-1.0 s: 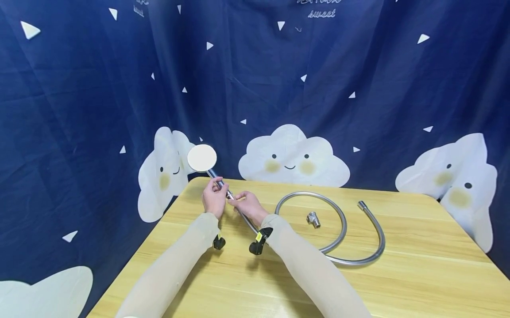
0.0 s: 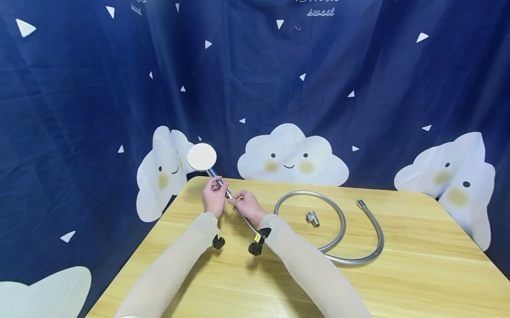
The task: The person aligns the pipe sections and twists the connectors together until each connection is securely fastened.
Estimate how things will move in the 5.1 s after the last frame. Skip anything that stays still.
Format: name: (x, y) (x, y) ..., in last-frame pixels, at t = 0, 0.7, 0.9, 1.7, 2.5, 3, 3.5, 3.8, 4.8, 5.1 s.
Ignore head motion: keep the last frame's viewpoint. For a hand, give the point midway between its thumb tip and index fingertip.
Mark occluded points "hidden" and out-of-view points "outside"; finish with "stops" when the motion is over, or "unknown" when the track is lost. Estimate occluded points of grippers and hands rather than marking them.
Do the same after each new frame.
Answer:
chrome shower head with white face: (206, 164) (208, 164) (208, 164) (210, 167) (213, 174) (213, 179) (214, 184) stops
left hand: (223, 181) (223, 181) (223, 181) (223, 182) (225, 186) (225, 190) (225, 194) (225, 195) stops
right hand: (228, 202) (228, 202) (228, 202) (229, 201) (239, 199) (245, 199) (253, 200) (260, 199) (283, 198) (290, 199)

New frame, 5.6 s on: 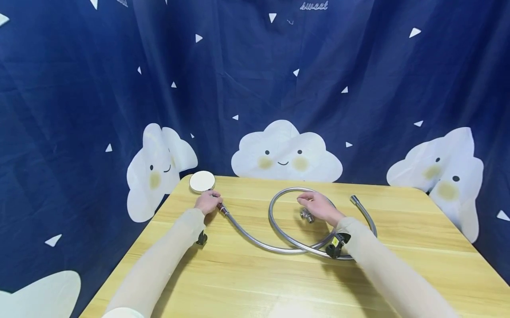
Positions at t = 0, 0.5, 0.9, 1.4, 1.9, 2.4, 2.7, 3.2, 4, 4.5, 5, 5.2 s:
left hand: (218, 199) (219, 197) (226, 195) (236, 193) (250, 191) (261, 191) (268, 192) (280, 195) (292, 198) (300, 203) (306, 207) (306, 210)
right hand: (297, 199) (303, 199) (308, 200) (316, 199) (327, 198) (338, 198) (345, 198) (353, 199) (362, 201) (365, 204) stops

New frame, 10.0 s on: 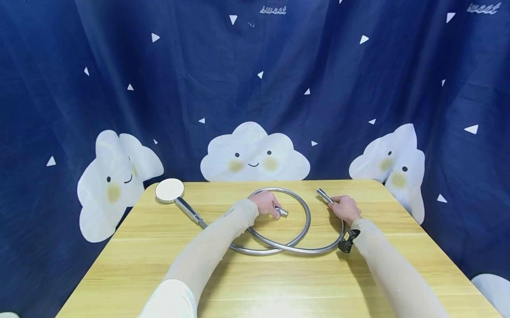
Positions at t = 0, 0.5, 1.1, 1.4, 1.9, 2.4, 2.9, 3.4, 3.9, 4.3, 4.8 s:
small chrome valve fitting: (281, 212) (280, 210) (279, 206) (277, 203) (277, 200) (277, 197) stops
left hand: (279, 215) (278, 214) (277, 210) (274, 209) (275, 205) (275, 201) stops
right hand: (328, 202) (328, 202) (327, 200) (325, 198) (324, 196) (321, 194) (318, 195) (312, 196) (306, 198) (303, 199) (301, 199)

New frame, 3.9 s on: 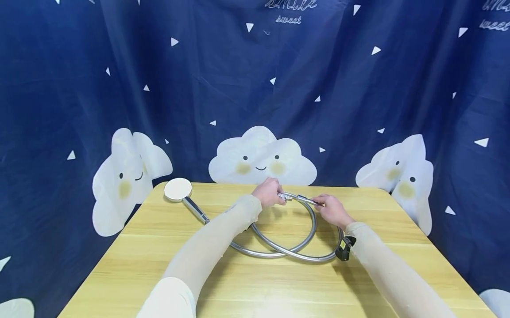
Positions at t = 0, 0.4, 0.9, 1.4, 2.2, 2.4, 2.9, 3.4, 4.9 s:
right hand: (313, 203) (310, 203) (308, 204) (307, 204) (306, 205) (305, 205) (304, 202) (301, 201) (298, 202)

